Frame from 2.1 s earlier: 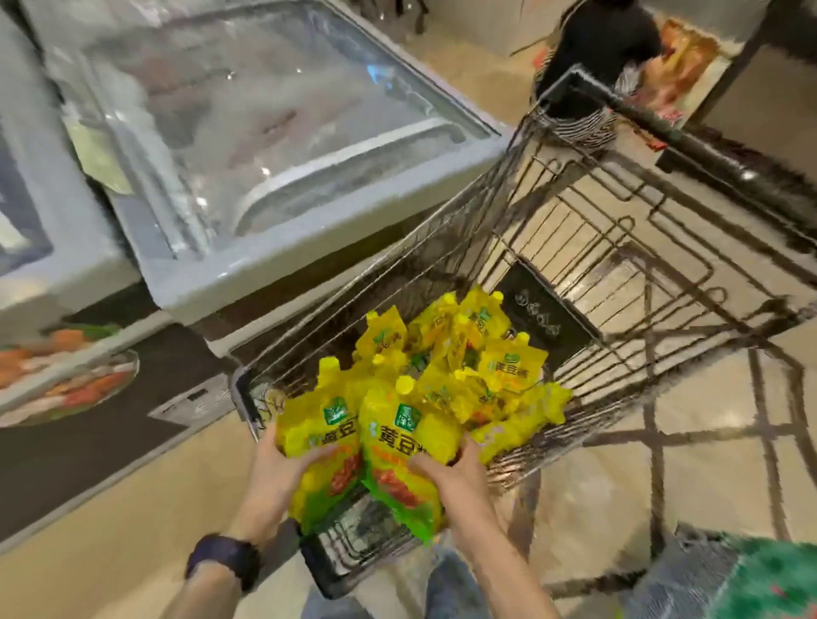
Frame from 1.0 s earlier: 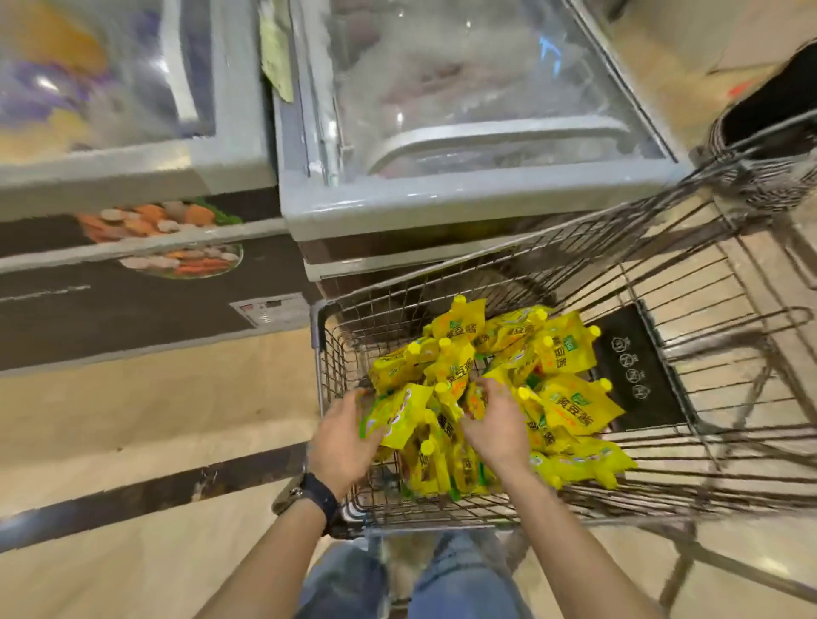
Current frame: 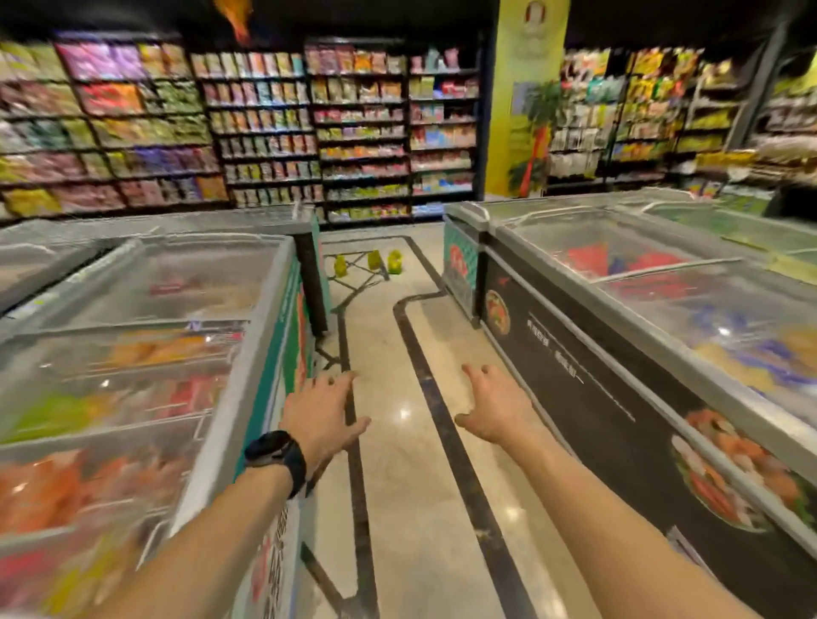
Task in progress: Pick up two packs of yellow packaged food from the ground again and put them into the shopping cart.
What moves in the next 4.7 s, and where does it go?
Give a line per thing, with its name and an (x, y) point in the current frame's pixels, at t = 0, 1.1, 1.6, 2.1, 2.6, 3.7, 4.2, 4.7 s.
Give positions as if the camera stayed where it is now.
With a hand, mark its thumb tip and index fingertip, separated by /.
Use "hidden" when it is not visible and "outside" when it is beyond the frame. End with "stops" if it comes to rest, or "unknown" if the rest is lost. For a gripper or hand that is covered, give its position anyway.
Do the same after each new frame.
left hand: (374, 413)/(354, 366) (370, 278)/(358, 257) (363, 247)/(354, 233) (368, 232)/(362, 224) (371, 221)/(364, 217) (376, 205)/(371, 203) (376, 210)/(373, 210) (387, 235)/(383, 237)
right hand: (452, 417)/(464, 367) (430, 281)/(435, 258) (407, 249)/(411, 232) (403, 232)/(408, 221) (400, 220)/(405, 213) (397, 206)/(403, 203) (395, 208)/(401, 208) (402, 237)/(408, 239)

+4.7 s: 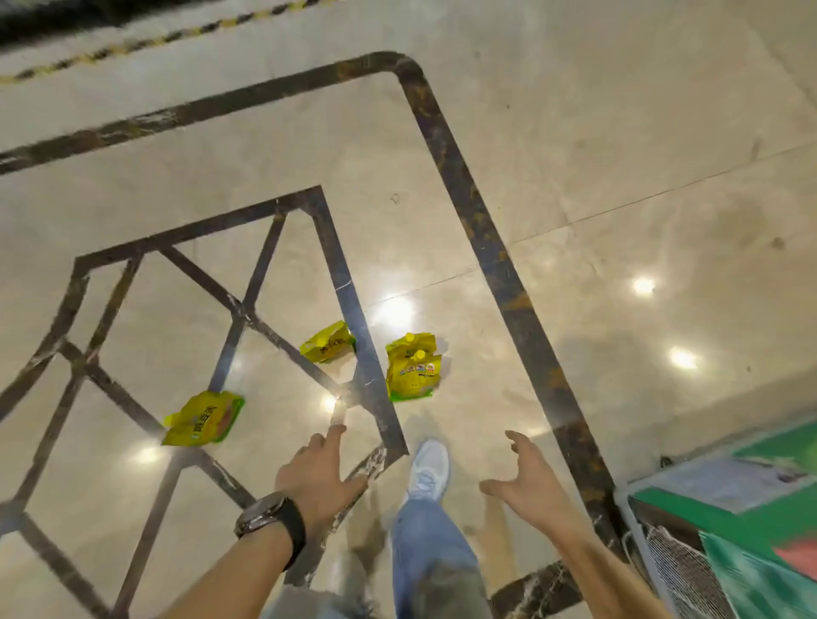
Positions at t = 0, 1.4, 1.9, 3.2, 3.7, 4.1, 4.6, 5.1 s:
yellow soybean paste pouch: (414, 375) (403, 390) (426, 373) hidden hidden hidden hidden hidden
yellow soybean paste pouch: (412, 347) (435, 332) (501, 418) hidden hidden hidden hidden hidden
left hand: (371, 469)/(344, 423) (394, 404)/(397, 384) (430, 393)/(428, 372) unknown
right hand: (479, 488)/(505, 434) (433, 353)/(437, 333) (501, 433)/(492, 406) unknown

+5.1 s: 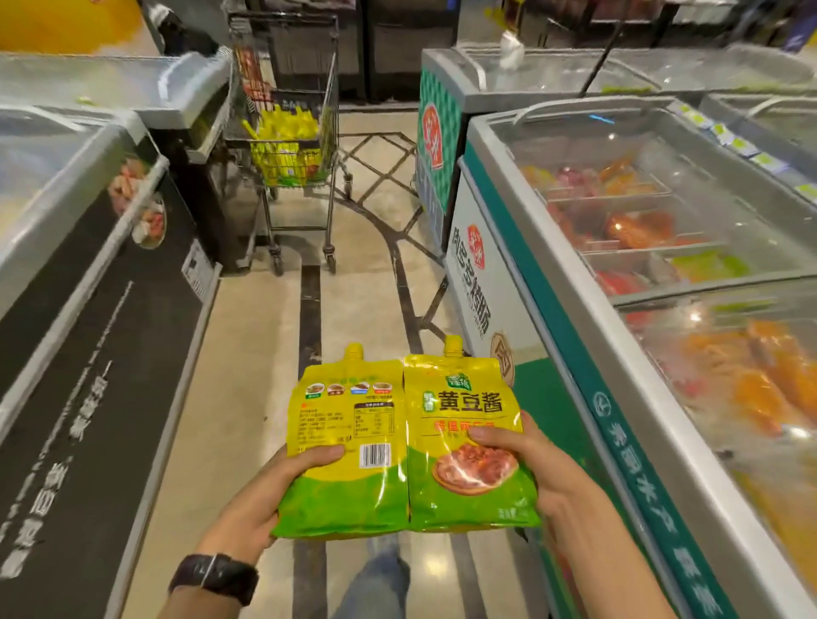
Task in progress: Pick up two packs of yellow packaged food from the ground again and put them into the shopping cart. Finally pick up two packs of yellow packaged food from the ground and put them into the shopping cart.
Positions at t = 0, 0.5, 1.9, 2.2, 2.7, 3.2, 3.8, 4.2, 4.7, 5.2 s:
yellow soybean paste pouch: (345, 447) (377, 199) (336, 37) (308, 42) (278, 60) (294, 94) (309, 64) hidden hidden hidden
yellow soybean paste pouch: (466, 442) (447, 219) (366, 48) (328, 34) (285, 59) (293, 99) (281, 50) hidden hidden hidden
left hand: (347, 472)/(355, 434) (380, 208)/(381, 225) (343, 50)/(335, 63) (313, 56)/(304, 74) (288, 81)/(277, 91) (304, 114)/(298, 121) (322, 70)/(317, 73) (363, 6)/outside outside (434, 27)/(458, 11)
right hand: (466, 430)/(473, 400) (446, 213)/(445, 221) (367, 39)/(366, 52) (330, 31)/(323, 33) (289, 65)/(281, 54) (301, 101)/(297, 101) (295, 57)/(272, 52) (322, 7)/outside outside (361, 15)/outside

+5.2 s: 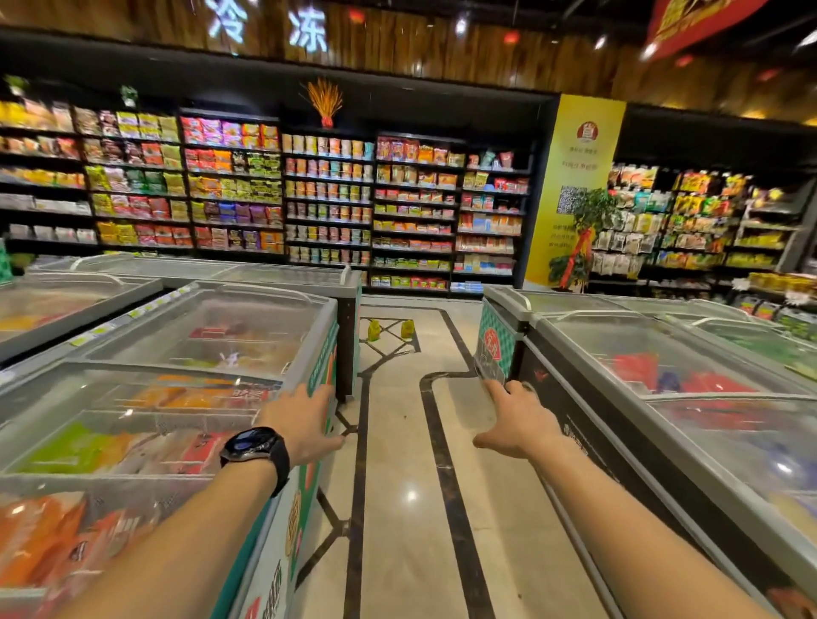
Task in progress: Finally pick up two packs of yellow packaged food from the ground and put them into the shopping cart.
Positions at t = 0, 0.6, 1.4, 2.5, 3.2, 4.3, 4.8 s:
left hand: (350, 433)/(333, 383) (387, 347)/(376, 321) (398, 298)/(391, 286) (396, 267)/(390, 263) (397, 272)/(391, 270) (376, 332)/(366, 330) (380, 332)/(375, 331)
right hand: (473, 440)/(485, 376) (450, 359)/(461, 330) (435, 297)/(443, 283) (420, 270)/(425, 263) (416, 272)/(418, 270) (408, 330)/(414, 326) (398, 327)/(400, 330)

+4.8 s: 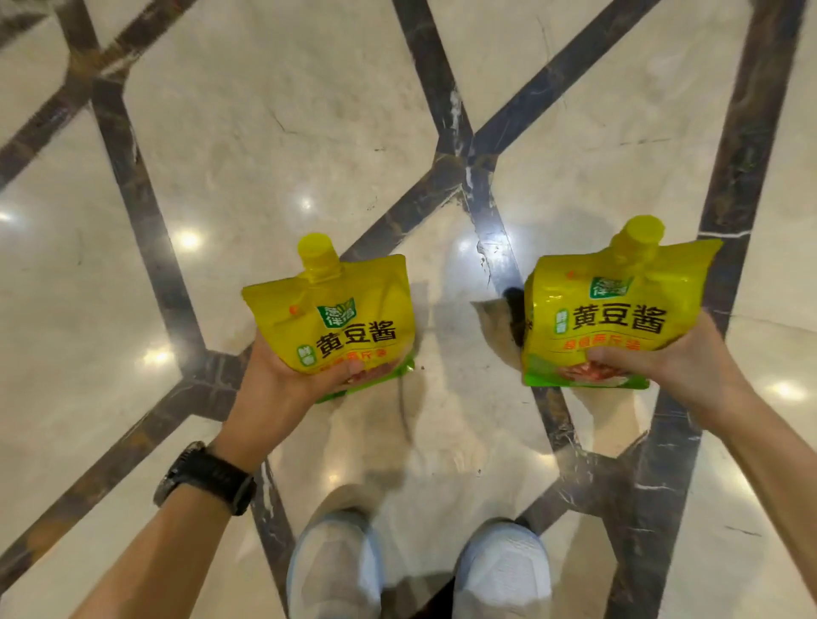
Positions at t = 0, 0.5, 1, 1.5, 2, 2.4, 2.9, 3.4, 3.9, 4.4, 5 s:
yellow soybean paste pouch: (340, 327) (440, 436) hidden hidden hidden hidden hidden hidden hidden hidden hidden
yellow soybean paste pouch: (610, 316) (656, 446) hidden hidden hidden hidden hidden hidden hidden hidden hidden
left hand: (359, 372)/(330, 309) (460, 459)/(435, 372) unknown
right hand: (588, 354)/(609, 292) (713, 523)/(619, 409) unknown

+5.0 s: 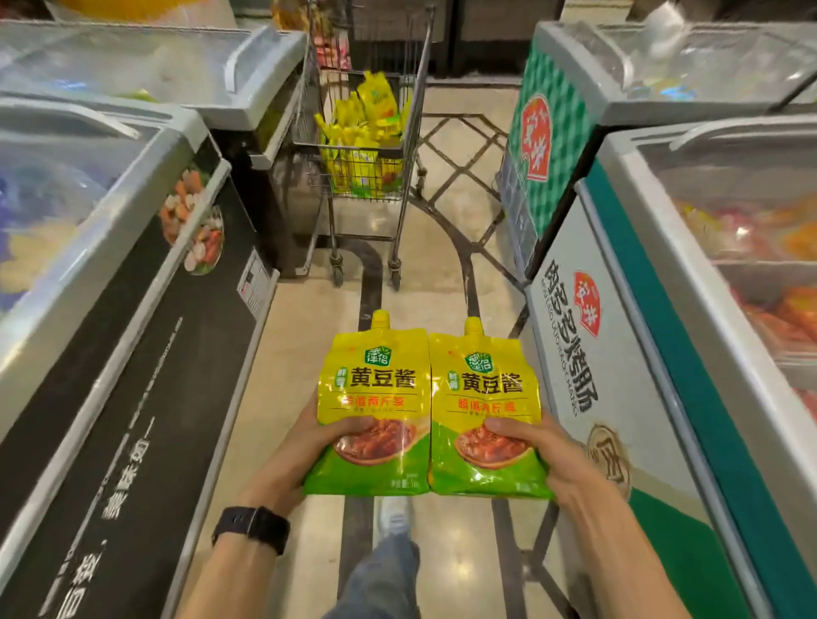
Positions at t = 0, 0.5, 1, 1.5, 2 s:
yellow soybean paste pouch: (371, 411) (424, 191) (445, 88) (449, 30) (389, 34)
yellow soybean paste pouch: (486, 413) (498, 195) (499, 92) (490, 41) (413, 9)
left hand: (380, 431)/(367, 386) (432, 187)/(419, 200) (455, 76)/(436, 100) (458, 15)/(440, 44) (404, 30)/(378, 41)
right hand: (500, 455)/(479, 405) (502, 193)/(495, 207) (501, 86)/(493, 103) (493, 29)/(488, 54) (420, 10)/(407, 7)

